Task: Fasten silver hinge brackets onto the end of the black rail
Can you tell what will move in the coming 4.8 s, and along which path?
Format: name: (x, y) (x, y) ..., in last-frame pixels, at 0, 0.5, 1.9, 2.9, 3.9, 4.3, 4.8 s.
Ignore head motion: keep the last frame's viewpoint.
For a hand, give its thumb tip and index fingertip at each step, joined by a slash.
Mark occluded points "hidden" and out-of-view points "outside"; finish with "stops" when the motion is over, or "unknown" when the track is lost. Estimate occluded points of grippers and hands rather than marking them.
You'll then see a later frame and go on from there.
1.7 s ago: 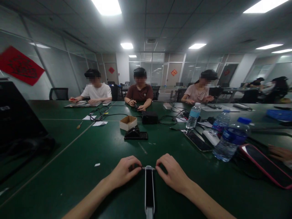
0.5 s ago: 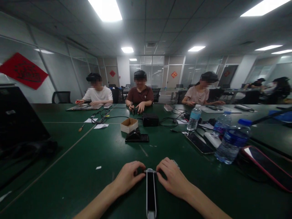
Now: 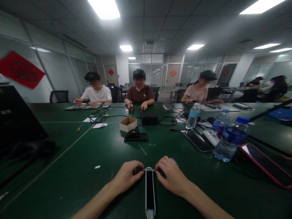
silver hinge bracket: hidden hidden hidden (171, 167) (180, 158) (181, 159) (183, 160)
silver hinge bracket: hidden hidden hidden (170, 161) (179, 153) (180, 153) (182, 154)
right hand: (158, 172)/(155, 172) (158, 171)/(156, 173) (158, 172)/(155, 173) (172, 159)/(167, 157) (180, 155)/(176, 153) (174, 159)/(172, 161) (161, 167)/(157, 167)

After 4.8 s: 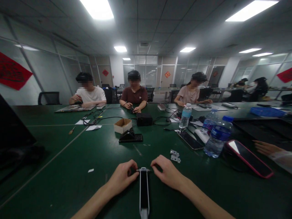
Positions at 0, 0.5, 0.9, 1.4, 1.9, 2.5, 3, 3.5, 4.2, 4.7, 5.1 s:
black rail with silver edges: (144, 191) (144, 190) (144, 190) (144, 186) (144, 191) (144, 191) (145, 192) (144, 191) (145, 192) (144, 182) (143, 187)
right hand: (155, 167)/(151, 168) (153, 171)/(151, 171) (151, 173)/(149, 171) (150, 174)/(147, 171) (150, 174)/(148, 171) (170, 160)/(168, 160) (169, 159)/(169, 162) (168, 157)/(168, 160) (152, 167)/(150, 170) (151, 172)/(150, 174) (149, 173)/(149, 173)

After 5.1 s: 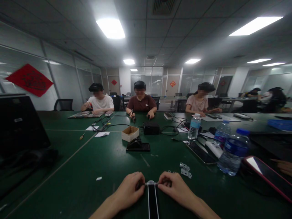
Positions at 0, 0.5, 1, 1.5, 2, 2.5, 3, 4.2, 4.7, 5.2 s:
black rail with silver edges: (152, 202) (153, 200) (153, 202) (155, 206) (155, 207) (156, 208) (155, 208) (155, 202) (155, 208) (154, 195)
right hand: (159, 186)/(159, 186) (159, 186)/(158, 186) (158, 185)/(154, 184) (171, 174)/(167, 169) (177, 172)/(176, 174) (163, 183)/(162, 184) (162, 186)/(160, 185) (160, 186)/(158, 184) stops

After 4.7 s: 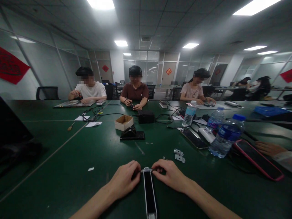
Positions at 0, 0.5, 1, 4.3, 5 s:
black rail with silver edges: (149, 193) (148, 181) (148, 182) (149, 192) (149, 191)
right hand: (154, 172)/(151, 171) (154, 171)/(151, 172) (154, 172)/(151, 172) (152, 171)/(142, 171) (163, 159)/(163, 159)

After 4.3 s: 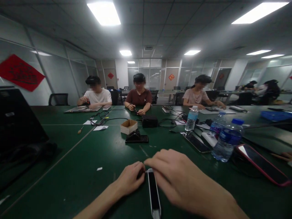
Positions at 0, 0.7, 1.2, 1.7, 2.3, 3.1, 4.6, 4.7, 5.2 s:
black rail with silver edges: (153, 191) (153, 190) (153, 191) (153, 190) (153, 182) (153, 190) stops
left hand: (142, 174)/(145, 174) (142, 174)/(145, 174) (143, 174)/(145, 175) (142, 174)/(145, 174) (142, 174)/(145, 174) (143, 168)/(144, 170) stops
right hand: (156, 166)/(147, 167) (166, 161)/(166, 161) (162, 165)/(162, 168) (158, 168)/(160, 172) (157, 170)/(157, 173) (174, 162)/(172, 165) (163, 169)/(161, 170) (162, 170)/(160, 172) (161, 173)/(160, 174)

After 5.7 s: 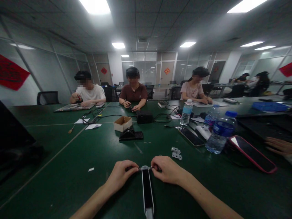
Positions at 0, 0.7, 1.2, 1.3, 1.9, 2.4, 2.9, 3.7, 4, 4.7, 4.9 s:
black rail with silver edges: (147, 189) (148, 189) (148, 189) (148, 189) (146, 186) (146, 183) (146, 189) stops
silver hinge bracket: (177, 156) (177, 156) (177, 156) (177, 156) (177, 156) (174, 148) (175, 153) (129, 165) (130, 171) (129, 170) (129, 168)
left hand: (137, 168)/(139, 170) (137, 169)/(140, 170) (138, 171)/(139, 171) (138, 170)/(139, 170) (137, 171)/(141, 168) (136, 172)/(140, 166) (134, 168)/(137, 160) (130, 162)/(132, 161) (132, 168)/(133, 167) (131, 168)/(132, 168) (133, 168)/(135, 164)
right hand: (154, 170)/(153, 170) (154, 170)/(153, 170) (154, 170)/(152, 170) (154, 170)/(152, 170) (153, 171)/(152, 171) (170, 151)/(170, 149) (178, 149)/(173, 147) (155, 164)/(152, 164) (156, 171)/(155, 172) (154, 171)/(153, 172) (153, 171)/(151, 168)

